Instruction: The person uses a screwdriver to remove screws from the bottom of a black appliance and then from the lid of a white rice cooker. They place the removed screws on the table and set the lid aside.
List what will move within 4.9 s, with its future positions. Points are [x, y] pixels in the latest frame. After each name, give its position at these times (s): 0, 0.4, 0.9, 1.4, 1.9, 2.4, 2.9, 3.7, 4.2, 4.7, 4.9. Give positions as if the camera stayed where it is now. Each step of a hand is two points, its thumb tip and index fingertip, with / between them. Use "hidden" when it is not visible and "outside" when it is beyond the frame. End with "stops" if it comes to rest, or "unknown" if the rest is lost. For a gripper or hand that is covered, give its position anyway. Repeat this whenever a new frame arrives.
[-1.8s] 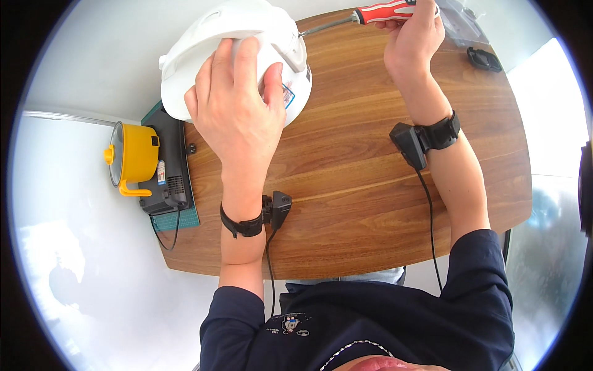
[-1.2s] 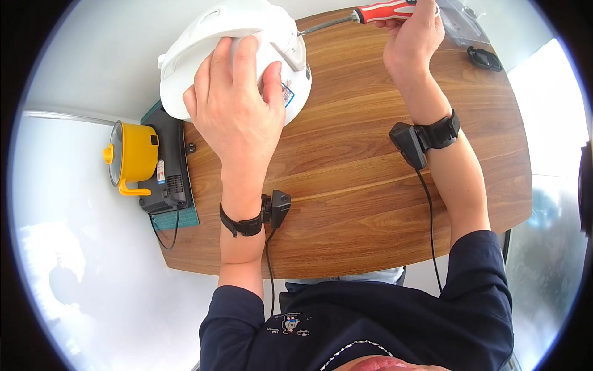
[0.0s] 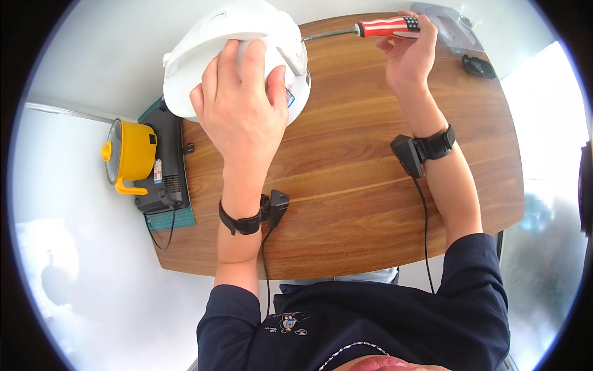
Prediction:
stars-and-stripes screwdriver: [369, 29] [365, 30] [319, 44] [290, 67] [280, 69] [285, 64] [287, 61] [282, 63] stops
white rice cooker: [241, 67] [235, 77] [217, 80] [204, 86] [202, 86] stops
white rice cooker lid: [232, 56] [226, 65] [199, 63] [191, 64] [191, 65] [191, 63] [191, 66] [191, 64] [190, 64] [183, 65] [183, 65]
left hand: [278, 69]/[264, 44] [269, 72]/[258, 51] [231, 73]/[208, 38] [211, 80]/[194, 48] [210, 78]/[192, 48] [208, 80]/[191, 49] [207, 79]/[191, 49] [208, 77]/[191, 49] [205, 79]/[189, 49] [231, 72]/[223, 50] [231, 66]/[228, 56]
right hand: [425, 19]/[401, 12] [418, 12]/[394, 28] [349, 46]/[343, 39] [319, 86]/[314, 59] [307, 84]/[306, 51] [317, 76]/[315, 44] [324, 69]/[321, 41] [311, 66]/[310, 33] [317, 70]/[306, 50] [314, 71]/[304, 52] [316, 73]/[302, 55]

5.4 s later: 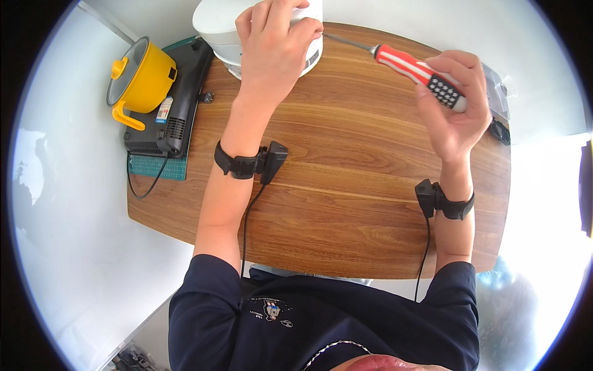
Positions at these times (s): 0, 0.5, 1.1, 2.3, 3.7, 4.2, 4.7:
stars-and-stripes screwdriver: [392, 58] [486, 40] [514, 64] [492, 54] [446, 48] [445, 48] [424, 48]
white rice cooker: [261, 37] [261, 37] [261, 37] [261, 37] [329, 66] stops
white rice cooker lid: [241, 12] [241, 12] [241, 12] [241, 12] [319, 35] [314, 30] [313, 32]
small screw: [321, 34] hidden hidden [445, 100] stops
left hand: [321, 28]/[317, 21] [368, 90]/[366, 87] [404, 63]/[405, 62] [373, 28]/[370, 21] [314, 36]/[321, 7] [349, 44]/[316, 15] [347, 46]/[316, 15]
right hand: [425, 81]/[431, 61] [509, 72]/[504, 61] [529, 83]/[522, 73] [489, 63]/[479, 46] [438, 59]/[435, 44] [437, 58]/[432, 44] [415, 62]/[412, 45]

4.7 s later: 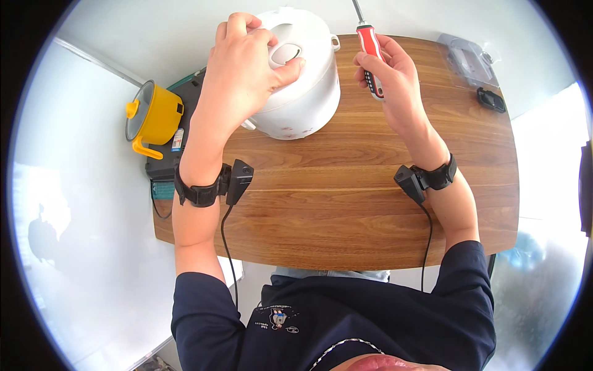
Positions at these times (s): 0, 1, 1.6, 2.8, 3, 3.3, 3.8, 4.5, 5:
stars-and-stripes screwdriver: [367, 39] [351, 46] [357, 44] [358, 45] [359, 47] [359, 50] [372, 50] [350, 69] [331, 90]
white rice cooker lid: [281, 54] [274, 54] [276, 55] [253, 54] [232, 56] [207, 64] [171, 68] [176, 57] [179, 49]
metal inner lid with white rim: hidden hidden hidden hidden hidden hidden [174, 62] [179, 54] [181, 48]
left hand: [294, 61]/[266, 43] [296, 61]/[306, 27] [274, 31]/[269, 11] [220, 12]/outside [185, 22]/outside [143, 47]/[134, 30] [137, 58]/[128, 44] [123, 105]/[116, 68] [177, 44]/[152, 46]
right hand: [360, 55]/[359, 40] [345, 67]/[347, 49] [352, 62]/[353, 45] [349, 64]/[355, 47] [347, 64]/[354, 46] [349, 68]/[354, 51] [354, 64]/[358, 52] [333, 82]/[335, 64] [322, 100]/[323, 83]

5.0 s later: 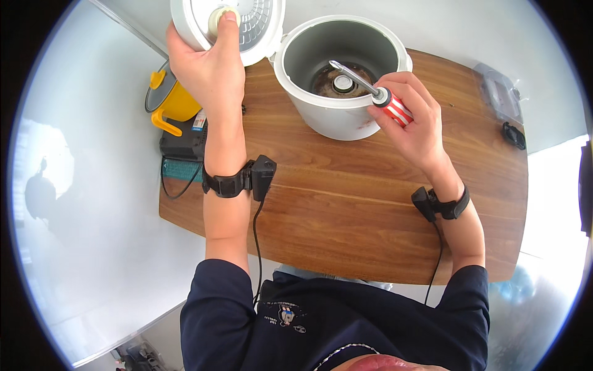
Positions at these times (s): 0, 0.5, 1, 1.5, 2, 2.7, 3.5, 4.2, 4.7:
stars-and-stripes screwdriver: [383, 98] [375, 104] [355, 129] [403, 97] [423, 70] [444, 65] [427, 75] [412, 83] [415, 90]
white rice cooker: [340, 79] [342, 80] [333, 95] [328, 103] [330, 104] [329, 103] [332, 108] [336, 109] [334, 113]
white rice cooker lid: [229, 19] [232, 16] [243, 6] outside [262, 6] [289, 16] [296, 23] [306, 24] [305, 24]
metal inner lid with white rim: [234, 17] [238, 15] [245, 5] outside [262, 5] [297, 21] [309, 30] hidden hidden
left hand: [232, 11]/[201, 8] [232, 14]/[202, 7] [205, 30]/[208, 17] [207, 19]/[221, 2] [174, 22]/outside [211, 64]/[233, 19] [231, 89]/[233, 32] [239, 94]/[242, 30] [278, 70]/[258, 24]
right hand: [371, 107]/[377, 90] [368, 112]/[374, 94] [355, 143]/[357, 122] [382, 114]/[392, 78] [405, 85]/[415, 65] [419, 78]/[429, 59] [418, 94]/[427, 56] [405, 100]/[416, 60] [421, 116]/[422, 75]

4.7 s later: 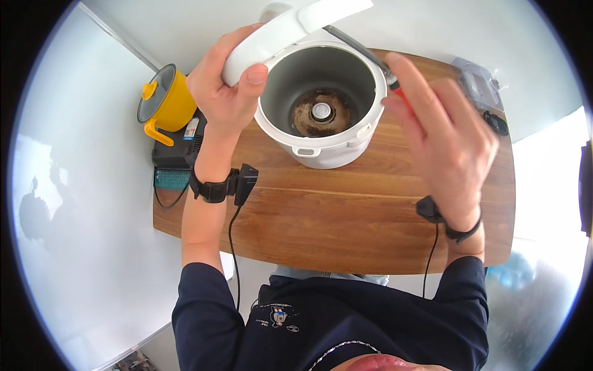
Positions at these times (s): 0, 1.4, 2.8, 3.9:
stars-and-stripes screwdriver: [389, 78] hidden [411, 36] hidden
white rice cooker: [320, 104] [317, 110] [327, 115] [320, 110]
white rice cooker lid: [292, 28] [269, 34] [285, 20] [271, 26]
left hand: [270, 67]/[251, 30] [243, 51]/[241, 23] [240, 25]/[246, 11] [234, 34]/[240, 15]

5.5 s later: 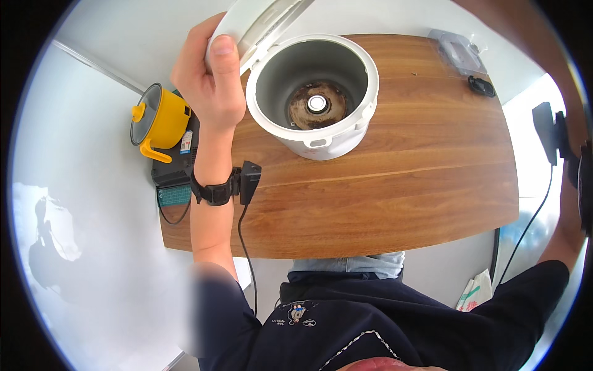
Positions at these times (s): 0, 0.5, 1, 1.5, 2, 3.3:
stars-and-stripes screwdriver: hidden outside [442, 50] [345, 25] [340, 26] [371, 84]
white rice cooker: [313, 97] [312, 95] [312, 97] [308, 97] [309, 92] [319, 86]
white rice cooker lid: [259, 22] [270, 20] [270, 17] [281, 11] [288, 15] [261, 11]
metal inner lid with white rim: [271, 26] [287, 27] [293, 17] [294, 26] [298, 33] [313, 64]
left hand: [223, 38]/[233, 16] [249, 36]/[249, 21] [244, 34]/[246, 22] [252, 34]/[254, 22] [267, 34]/[263, 22] [212, 34]/[215, 21]
right hand: outside outside [402, 49]/[413, 41] [292, 17]/[292, 29] [301, 25]/[284, 33] [344, 89]/[328, 85]

